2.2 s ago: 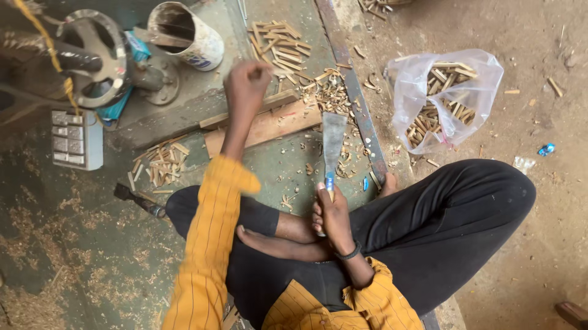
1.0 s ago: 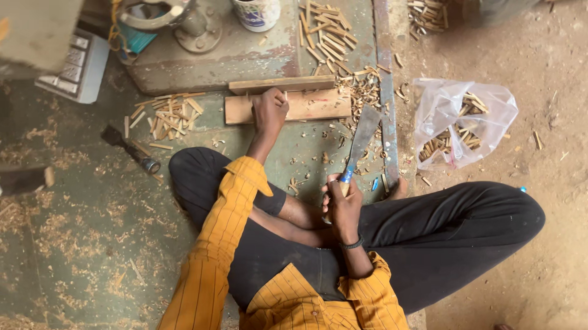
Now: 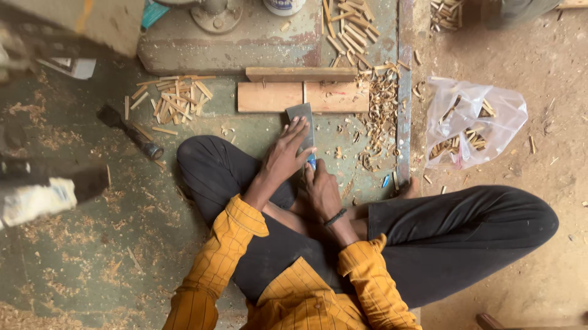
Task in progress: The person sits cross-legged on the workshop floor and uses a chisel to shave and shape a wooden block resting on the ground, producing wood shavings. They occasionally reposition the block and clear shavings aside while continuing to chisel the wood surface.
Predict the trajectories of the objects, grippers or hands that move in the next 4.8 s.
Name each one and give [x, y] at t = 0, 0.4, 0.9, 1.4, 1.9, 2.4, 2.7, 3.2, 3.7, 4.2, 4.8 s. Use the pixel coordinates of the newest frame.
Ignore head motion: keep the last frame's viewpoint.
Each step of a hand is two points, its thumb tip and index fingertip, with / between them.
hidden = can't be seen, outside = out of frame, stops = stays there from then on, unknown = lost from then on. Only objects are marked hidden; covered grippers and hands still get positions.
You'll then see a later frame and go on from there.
wide-blade chisel with blue collar: [310, 154] [307, 132] [308, 153] [304, 137] [303, 157] [303, 141] [304, 128] [312, 153] [305, 138] [340, 149] [345, 158]
left hand: [313, 149]/[306, 122] [312, 124]/[307, 98] [312, 145]/[307, 122] [311, 126]/[306, 100] [308, 146]/[304, 123] [309, 128]/[307, 110] [311, 113]/[308, 91] [314, 135]/[313, 117] [310, 124]/[310, 106] [292, 102]/[289, 93] [308, 87]/[304, 84]
right hand: [308, 165]/[313, 167] [305, 143]/[310, 145] [305, 165]/[312, 169] [301, 150]/[306, 150] [305, 170]/[303, 182] [305, 150]/[305, 161] [305, 136]/[299, 148] [315, 163]/[311, 177] [304, 143]/[304, 156] [342, 159]/[331, 176] [346, 169]/[335, 181]

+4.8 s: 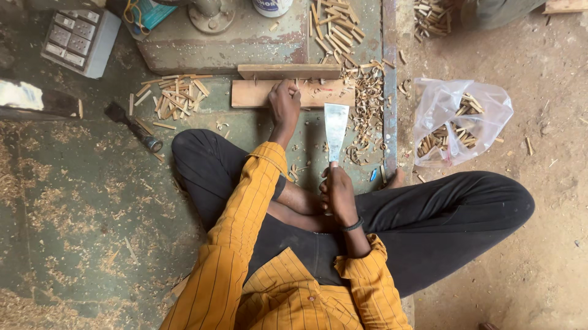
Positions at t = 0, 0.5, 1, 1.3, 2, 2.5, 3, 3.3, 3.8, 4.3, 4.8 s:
wide-blade chisel with blue collar: [334, 153] [300, 146] [299, 125] [317, 126] [347, 146] [333, 143] [326, 144] [368, 140] [366, 145] [394, 155] [384, 161]
small wooden stick: [297, 86] [294, 90] [294, 90] [294, 90] [294, 90] [310, 94] [304, 109] [306, 129] [234, 132] hidden hidden
left hand: [300, 89]/[295, 85] [301, 141]/[302, 127] [303, 118]/[305, 104] [320, 143]/[325, 137] [342, 138]/[339, 126] [306, 103]/[305, 101] [304, 119]/[309, 106] [300, 139]/[303, 128] [229, 137]/[235, 130] [267, 74]/[266, 62] [325, 39]/[339, 35]
right hand: [335, 163]/[325, 177] [302, 153]/[301, 171] [298, 127]/[298, 146] [320, 139]/[314, 158] [341, 157]/[335, 168] [335, 157]/[325, 173] [333, 153]/[326, 173] [365, 150]/[353, 167] [347, 153]/[350, 163] [372, 165]/[373, 173] [365, 170]/[365, 175]

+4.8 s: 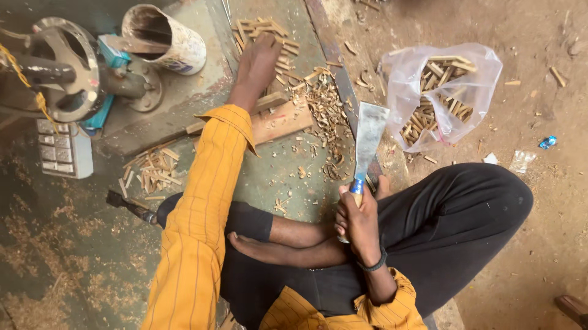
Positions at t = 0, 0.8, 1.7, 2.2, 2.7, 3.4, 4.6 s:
wide-blade chisel with blue collar: [360, 172] [330, 172] [289, 182] [286, 179] [277, 153] [319, 174] [287, 160]
left hand: [267, 59]/[279, 49] [260, 117]/[254, 115] [292, 177]/[277, 159] [290, 172]/[276, 154] [281, 143]/[271, 125] [265, 121]/[259, 120] [289, 150]/[283, 133]
right hand: [342, 189]/[345, 193] [321, 192]/[330, 191] [295, 197]/[303, 195] [288, 194]/[298, 194] [280, 162]/[287, 168] [322, 186]/[315, 199] [288, 174]/[299, 178]

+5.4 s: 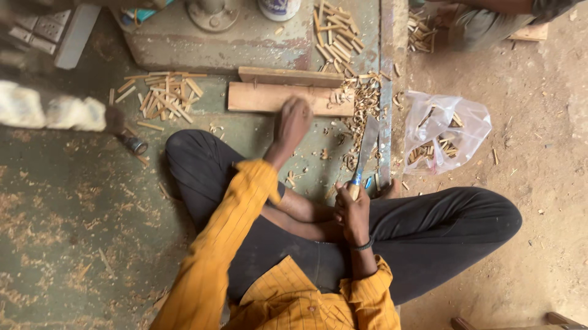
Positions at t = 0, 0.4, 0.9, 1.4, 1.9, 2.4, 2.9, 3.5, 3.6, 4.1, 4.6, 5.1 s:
wide-blade chisel with blue collar: [359, 170] [369, 147] [379, 152] [416, 164] [416, 169] [407, 164] [408, 156] [385, 151] [386, 152] [383, 151] [382, 152] [357, 156]
small wooden stick: [315, 143] [326, 174] hidden hidden hidden hidden hidden hidden hidden hidden hidden hidden
small wooden stick: hidden hidden hidden hidden hidden hidden [349, 35] [292, 89] [296, 96] [288, 97] [294, 92] [296, 93]
left hand: [312, 109]/[309, 104] [319, 179]/[317, 171] [183, 121]/[177, 111] [309, 70]/[311, 60] [310, 57]/[319, 55] [317, 49]/[323, 47] [339, 46]/[335, 45] [285, 96]/[286, 90] [285, 90]/[291, 89] [295, 97]/[286, 90] [294, 97]/[291, 92] [291, 91]/[288, 85]
right hand: [339, 183]/[345, 189] [341, 164]/[349, 166] [356, 167]/[362, 168] [388, 178]/[394, 177] [389, 183]/[393, 184] [383, 176]/[385, 179] [389, 168]/[384, 175] [369, 166]/[370, 177] [370, 165]/[372, 178] [369, 165]/[369, 177] [367, 166]/[368, 180] [349, 173]/[349, 170]

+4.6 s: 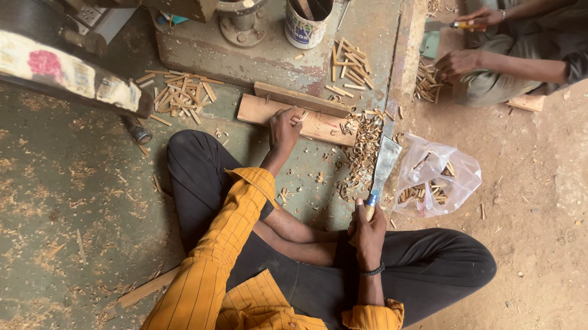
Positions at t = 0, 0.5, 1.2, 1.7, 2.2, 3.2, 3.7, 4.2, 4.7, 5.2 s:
wide-blade chisel with blue collar: [376, 189] [351, 189] [300, 176] [304, 156] [330, 190] [299, 178] [298, 153] [293, 173] [298, 153] [322, 179]
left hand: [302, 122]/[300, 117] [300, 116]/[298, 110] [305, 171]/[303, 149] [308, 151]/[310, 130] [311, 126]/[306, 116] [303, 168]/[299, 146] [309, 138]/[304, 118] [300, 158]/[298, 138] [309, 138]/[309, 120] [305, 125]/[301, 109]
right hand: [359, 200]/[358, 213] [341, 204]/[341, 200] [299, 187]/[299, 188] [304, 166]/[297, 174] [329, 202]/[315, 208] [298, 190]/[299, 195] [296, 159]/[297, 170] [291, 182]/[292, 191] [292, 160]/[296, 173] [323, 190]/[313, 204]

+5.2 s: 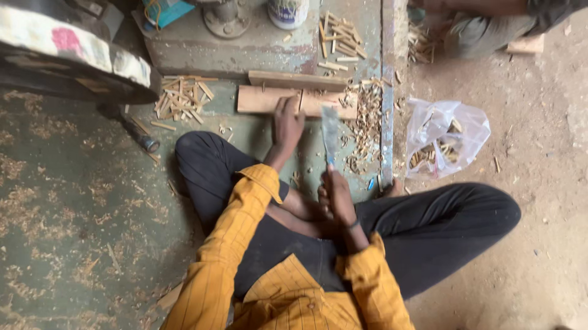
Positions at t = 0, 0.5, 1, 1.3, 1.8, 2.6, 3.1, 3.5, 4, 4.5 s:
wide-blade chisel with blue collar: [330, 156] [359, 150] [375, 157] [411, 157] [430, 173] [411, 172] [409, 173] [405, 172] [403, 164] [403, 153]
small wooden stick: [300, 101] [318, 137] [318, 172] hidden hidden hidden hidden hidden hidden hidden
left hand: [304, 107]/[297, 92] [314, 142]/[315, 134] [309, 177]/[309, 170] [202, 117]/[187, 104] [318, 55]/[323, 46] [337, 34]/[329, 29] [315, 26]/[318, 25] [317, 32]/[319, 33] [323, 29]/[336, 19] [292, 113]/[289, 105]
right hand: [332, 166]/[325, 183] [338, 164]/[343, 166] [355, 167]/[356, 168] [390, 169]/[389, 171] [411, 181]/[405, 182] [396, 181]/[391, 182] [393, 185]/[389, 183] [386, 183]/[385, 184] [384, 177]/[382, 178] [390, 168]/[385, 173]

